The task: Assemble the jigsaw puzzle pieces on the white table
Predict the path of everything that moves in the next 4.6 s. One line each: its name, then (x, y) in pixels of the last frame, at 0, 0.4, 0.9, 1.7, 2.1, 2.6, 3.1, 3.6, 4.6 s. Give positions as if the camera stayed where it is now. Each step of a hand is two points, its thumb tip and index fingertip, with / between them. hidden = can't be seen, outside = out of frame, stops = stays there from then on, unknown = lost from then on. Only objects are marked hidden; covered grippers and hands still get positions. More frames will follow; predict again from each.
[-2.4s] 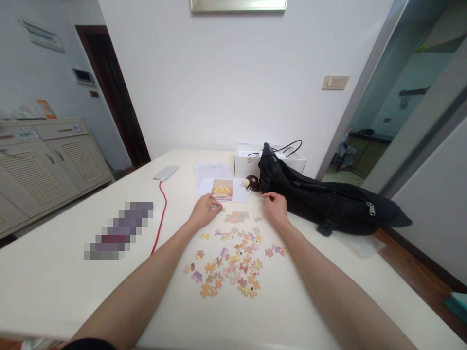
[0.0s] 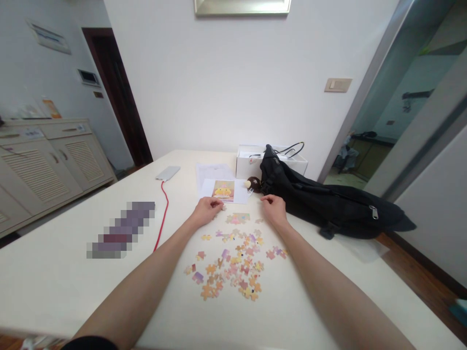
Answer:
small beige puzzle piece: (223, 207) (226, 204) (228, 208) (228, 208) (234, 210) (236, 210) (237, 210) (226, 208) hidden
small beige puzzle piece: (259, 220) (259, 220) (259, 220) (258, 218) (244, 210) (244, 212) (242, 212) (246, 208) (241, 213)
left hand: (223, 205)/(223, 207) (226, 204)/(227, 205) (228, 208)/(229, 210) (228, 207)/(229, 209) (234, 208)/(237, 209) (236, 208)/(238, 210) (238, 209)/(237, 208) (227, 209)/(227, 209) (225, 211)/(230, 211)
right hand: (265, 201)/(259, 200) (265, 201)/(259, 200) (264, 202)/(257, 201) (259, 218)/(258, 218) (244, 208)/(244, 210) (245, 209)/(244, 211) (243, 208)/(241, 209) (248, 207)/(244, 208) (245, 213)/(241, 214)

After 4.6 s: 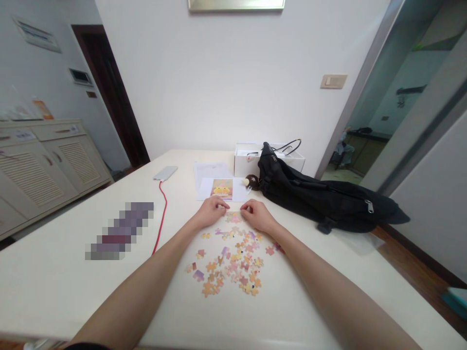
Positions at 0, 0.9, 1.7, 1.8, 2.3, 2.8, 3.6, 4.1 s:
left hand: (224, 209)/(229, 210) (225, 211)/(231, 216) (221, 212)/(225, 213) (220, 211)/(224, 211) (225, 216)/(228, 216) (217, 201)/(219, 200) (215, 206)/(217, 206) (213, 211)/(216, 208)
right hand: (244, 211)/(240, 212) (243, 213)/(239, 214) (243, 213)/(239, 214) (243, 213)/(239, 214) (244, 213)/(240, 214) (247, 206)/(243, 206) (265, 191)/(267, 191) (264, 192)/(267, 191)

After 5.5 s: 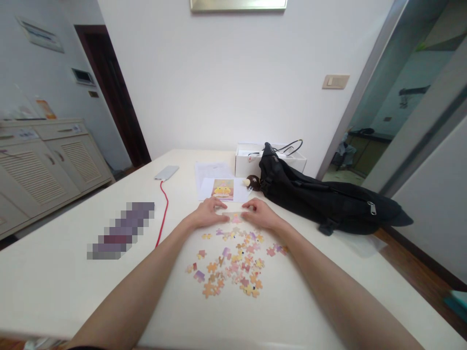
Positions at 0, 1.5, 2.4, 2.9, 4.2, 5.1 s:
left hand: (228, 218)/(225, 208) (221, 206)/(225, 205) (227, 217)/(229, 211) (227, 219)/(227, 208) (225, 221)/(229, 214) (232, 218)/(233, 219)
right hand: (244, 213)/(242, 208) (254, 212)/(246, 209) (240, 211)/(232, 208) (232, 217)/(229, 219) (230, 216)/(230, 220) (236, 218)/(237, 220)

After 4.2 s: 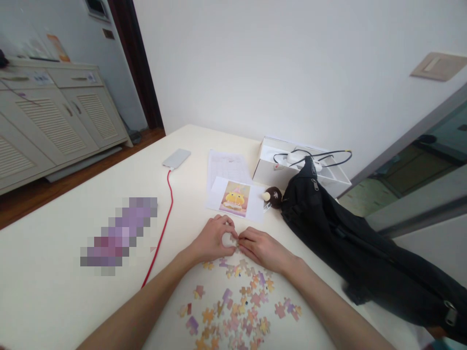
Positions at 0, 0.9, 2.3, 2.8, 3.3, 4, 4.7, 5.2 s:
small beige puzzle piece: (234, 239) hidden hidden (229, 228) stops
left hand: (232, 247)/(238, 241) (241, 248)/(241, 249) (241, 235)/(239, 242) unknown
right hand: (239, 248)/(238, 250) (246, 253)/(246, 252) (257, 236)/(250, 235) (260, 259)/(248, 253) (256, 263)/(247, 258) (255, 264)/(247, 259) (254, 251)/(249, 256) (253, 251)/(251, 255)

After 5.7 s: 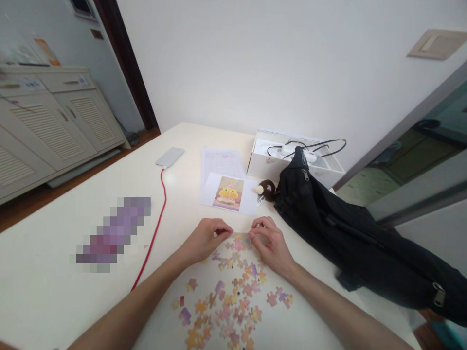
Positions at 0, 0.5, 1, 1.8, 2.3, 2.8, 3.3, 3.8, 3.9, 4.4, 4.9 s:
left hand: (231, 232)/(234, 237) (231, 233)/(236, 240) (228, 247)/(229, 246) (230, 246)/(233, 246) (227, 249)/(233, 255) (225, 248)/(229, 255) (224, 246)/(227, 255) (226, 246)/(231, 249) (227, 247)/(230, 249) (215, 235)/(217, 237) (220, 240)/(220, 241)
right hand: (250, 233)/(249, 239) (244, 247)/(237, 244) (244, 246)/(238, 245) (244, 246)/(238, 244) (249, 247)/(240, 247) (249, 246)/(239, 246) (249, 247)/(239, 247) (248, 250)/(236, 246) (247, 252)/(235, 250) (254, 242)/(239, 242) (255, 238)/(242, 239)

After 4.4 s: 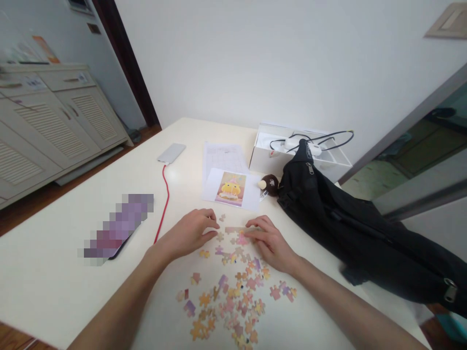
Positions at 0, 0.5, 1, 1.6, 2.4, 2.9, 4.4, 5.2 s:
joined section of puzzle pieces: (240, 235) (240, 235) (240, 235) (240, 235) (240, 235) (240, 235) (240, 235) (249, 227)
left hand: (218, 230)/(220, 233) (223, 235)/(223, 237) (234, 230)/(237, 233) (232, 232)/(235, 236) (220, 209)/(226, 207) (225, 214)/(229, 213) (221, 216)/(223, 215) (222, 211)/(224, 206)
right hand: (257, 237)/(242, 238) (258, 234)/(245, 235) (256, 235)/(244, 237) (255, 236)/(244, 238) (264, 220)/(258, 221) (259, 225)/(253, 221) (263, 222)/(258, 221) (257, 231)/(253, 223)

